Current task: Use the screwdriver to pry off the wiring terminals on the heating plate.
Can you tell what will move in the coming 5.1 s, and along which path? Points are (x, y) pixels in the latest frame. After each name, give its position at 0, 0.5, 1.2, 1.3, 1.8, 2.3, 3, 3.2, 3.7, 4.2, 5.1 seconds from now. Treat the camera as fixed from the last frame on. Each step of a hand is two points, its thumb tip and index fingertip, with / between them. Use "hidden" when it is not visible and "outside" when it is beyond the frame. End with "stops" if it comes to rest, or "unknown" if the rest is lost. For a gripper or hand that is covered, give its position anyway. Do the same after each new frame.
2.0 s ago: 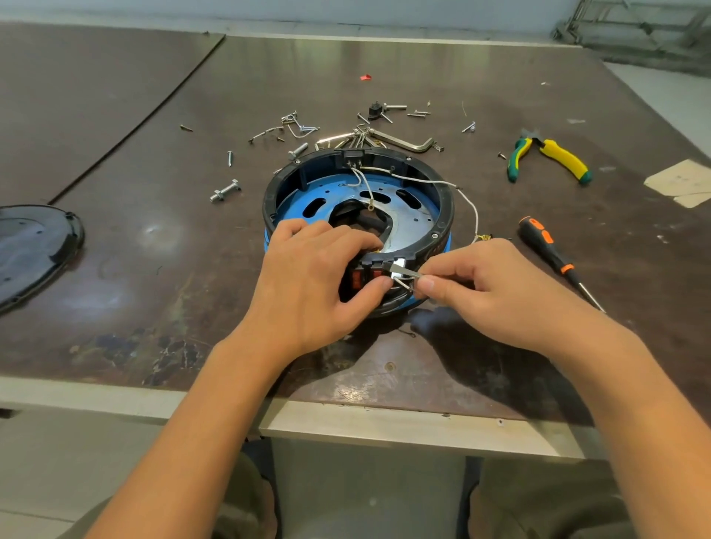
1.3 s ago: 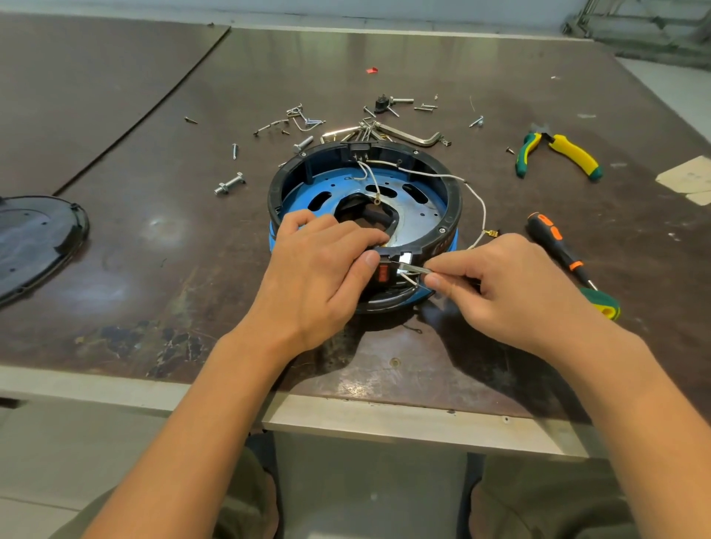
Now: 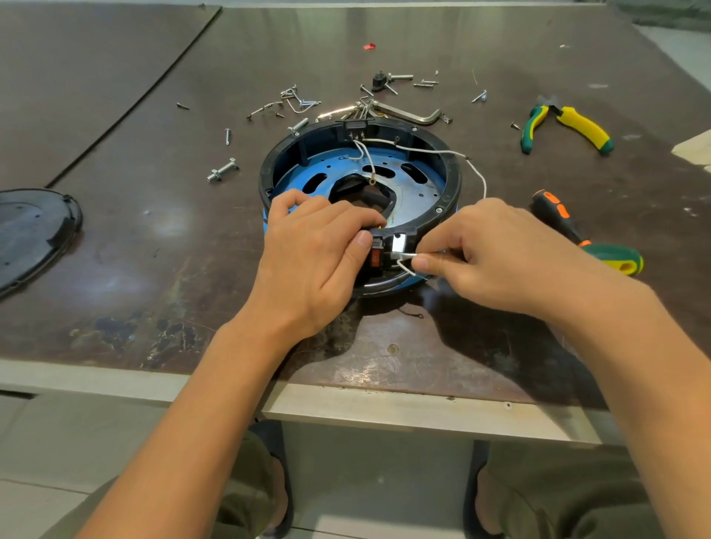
green and yellow flathead screwdriver: (522, 259) (492, 277) (494, 292) (498, 302) (508, 270) (501, 299) (494, 283) (496, 280) (494, 279) (500, 273) (462, 276)
left hand: (366, 223)/(382, 222) (366, 221)/(382, 222) (364, 220)/(380, 222) (364, 221)/(380, 222) (365, 222)/(380, 223) (366, 220)/(381, 224) (366, 222)/(381, 228) (366, 221)/(382, 229) (364, 220)/(378, 233) (366, 225)/(378, 237) (376, 222)/(374, 232)
right hand: (409, 259)/(444, 273) (407, 259)/(427, 295) (411, 258)/(426, 297) (407, 263)/(425, 303) (410, 257)/(428, 283) (404, 254)/(428, 297) (401, 259)/(434, 289) (403, 264)/(426, 294) (400, 268)/(421, 297) (410, 253)/(436, 287) (377, 263)/(409, 273)

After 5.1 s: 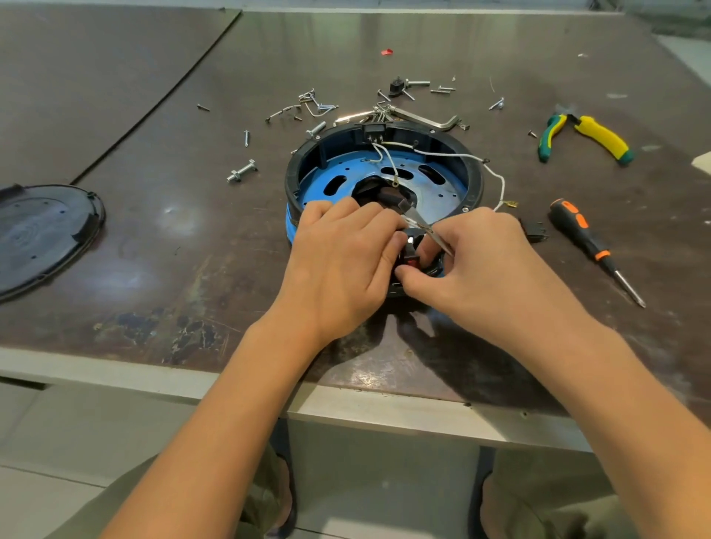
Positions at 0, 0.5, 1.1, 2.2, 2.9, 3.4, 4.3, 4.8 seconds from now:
green and yellow flathead screwdriver: (483, 283) (582, 258) (525, 261) (524, 270) (512, 269) (535, 256) (536, 251) (536, 258)
black switch with red rocker: (407, 260) (500, 236) hidden hidden hidden hidden hidden hidden
left hand: (399, 227)/(395, 237) (391, 236)/(386, 214) (398, 241)/(393, 217) (380, 220)/(398, 216) (378, 225)/(395, 213) (390, 254)/(399, 221) (413, 247)/(414, 219) (413, 239)/(419, 234)
right hand: (397, 267)/(430, 279) (508, 237)/(517, 240) (443, 234)/(450, 249) (432, 253)/(436, 267) (422, 249)/(431, 272) (423, 246)/(425, 254) (414, 262)/(445, 228) (423, 262)/(440, 211)

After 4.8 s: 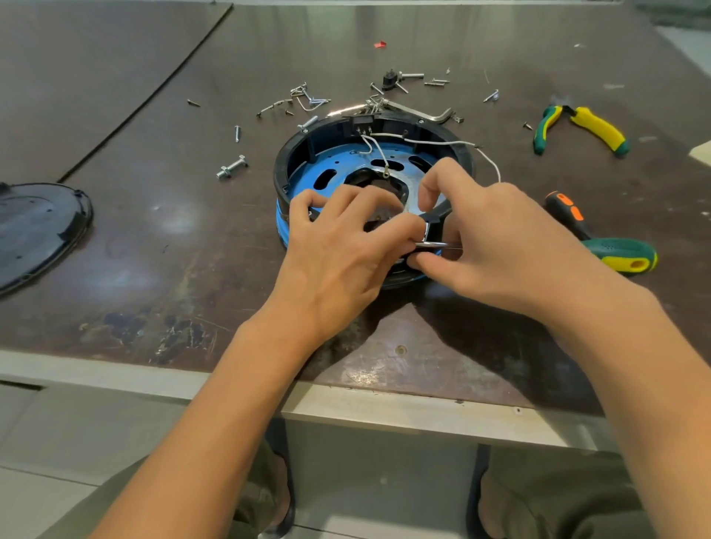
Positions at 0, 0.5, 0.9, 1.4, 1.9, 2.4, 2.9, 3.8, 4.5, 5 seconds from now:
green and yellow flathead screwdriver: (528, 251) (523, 266) (514, 281) (517, 250) (510, 238) (506, 243) (508, 243) (499, 259) (501, 264) (501, 270)
left hand: (403, 234)/(409, 229) (406, 239)/(407, 239) (406, 240)/(409, 240) (404, 246)/(388, 209) (409, 247)/(393, 219) (409, 247)/(394, 222) (400, 249)/(392, 219) (379, 221)/(394, 218) (391, 235)/(393, 214) (392, 236)/(394, 215)
right hand: (413, 257)/(429, 205) (426, 269)/(439, 216) (468, 268)/(476, 270) (472, 244)/(486, 269) (460, 243)/(466, 257) (446, 241)/(478, 263) (449, 249)/(476, 266) (437, 247)/(472, 275) (441, 239)/(483, 281) (437, 239)/(487, 285)

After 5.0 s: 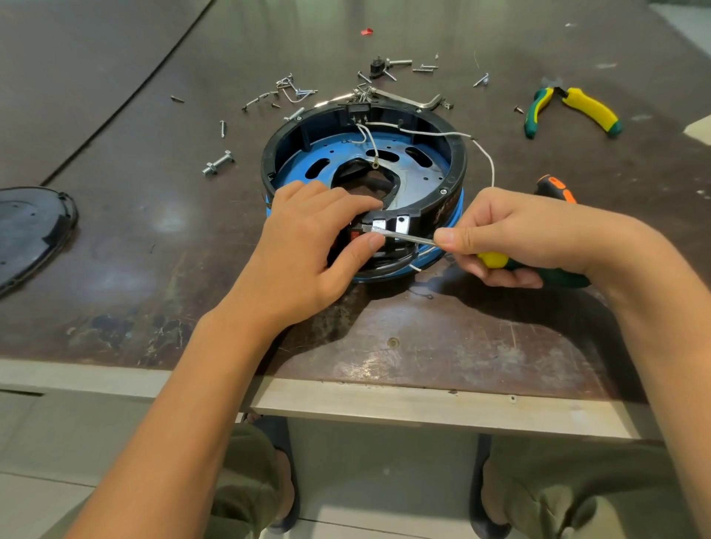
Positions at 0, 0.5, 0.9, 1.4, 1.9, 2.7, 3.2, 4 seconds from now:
round blue and black heating plate housing: (363, 189) (363, 188) (362, 189) (358, 180) (349, 178) stops
green and yellow flathead screwdriver: (491, 257) (496, 242) (406, 235) (411, 220) (462, 209) (492, 210) (489, 230) (484, 237)
black switch with red rocker: (357, 236) (357, 236) (352, 228) (366, 215) (402, 214) (481, 266) stops
left hand: (379, 226)/(381, 205) (383, 242)/(377, 201) (365, 243)/(371, 185) (353, 229)/(349, 189) (359, 216)/(359, 187) (367, 217)/(366, 189) (356, 222)/(364, 198) (368, 239)/(368, 199)
right hand: (425, 228)/(478, 273) (430, 215)/(489, 262) (349, 231)/(380, 256) (362, 210)/(391, 233) (412, 204)/(434, 225) (458, 170)/(466, 199) (437, 200)/(454, 253) (421, 217)/(457, 264)

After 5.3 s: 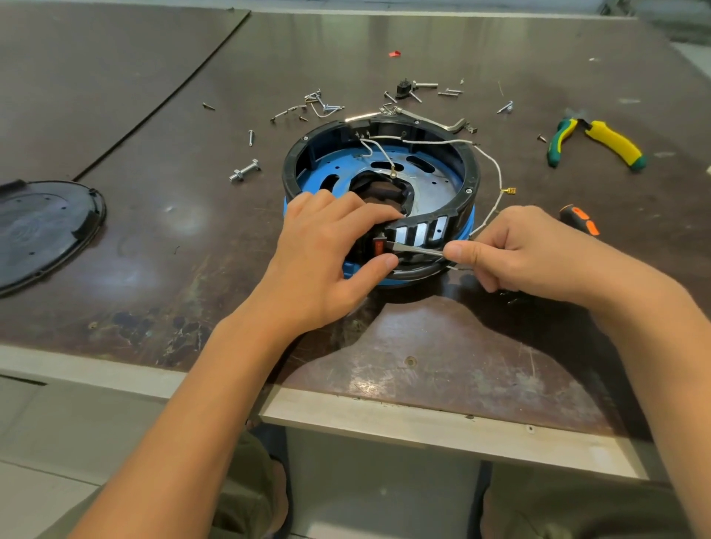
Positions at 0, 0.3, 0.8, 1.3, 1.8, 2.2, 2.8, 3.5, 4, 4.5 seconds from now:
left hand: (394, 251)/(396, 216) (396, 252)/(396, 216) (394, 247)/(394, 217) (380, 226)/(395, 213) (390, 241)/(392, 213) stops
right hand: (448, 235)/(479, 285) (443, 240)/(490, 299) (447, 231)/(462, 272) (438, 243)/(486, 296) (441, 227)/(476, 282) (446, 234)/(481, 286) (451, 244)/(469, 260) (453, 240)/(470, 270) (449, 242)/(465, 270) (448, 244)/(471, 270)

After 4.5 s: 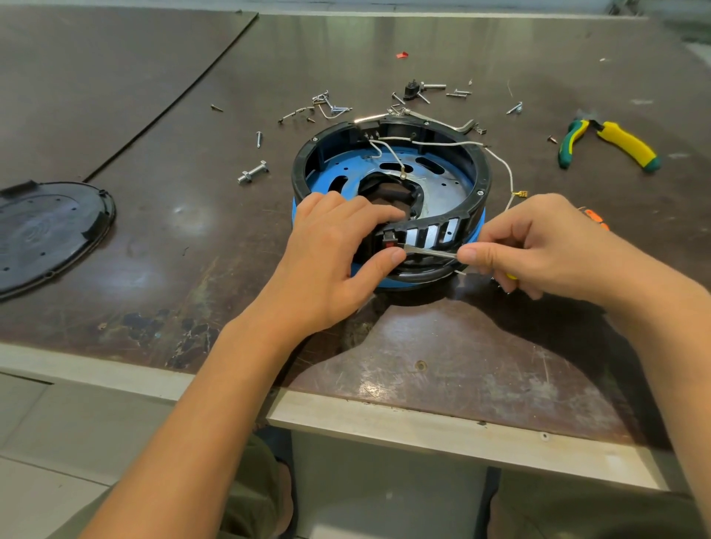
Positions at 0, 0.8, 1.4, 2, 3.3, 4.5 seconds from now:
round blue and black heating plate housing: (391, 202) (391, 202) (393, 199) (402, 201) (399, 214) (374, 221)
green and yellow flathead screwdriver: (514, 267) (513, 274) (471, 268) (476, 268) (524, 233) (518, 223)
left hand: (401, 240)/(401, 213) (399, 240)/(404, 221) (402, 251)/(403, 224) (408, 274)/(406, 224) (438, 265)/(447, 198) (352, 267)/(350, 218)
right hand: (460, 246)/(483, 273) (453, 245)/(474, 279) (385, 239)/(405, 259) (395, 247)/(426, 264) (443, 216)/(507, 238) (461, 195)/(463, 166)

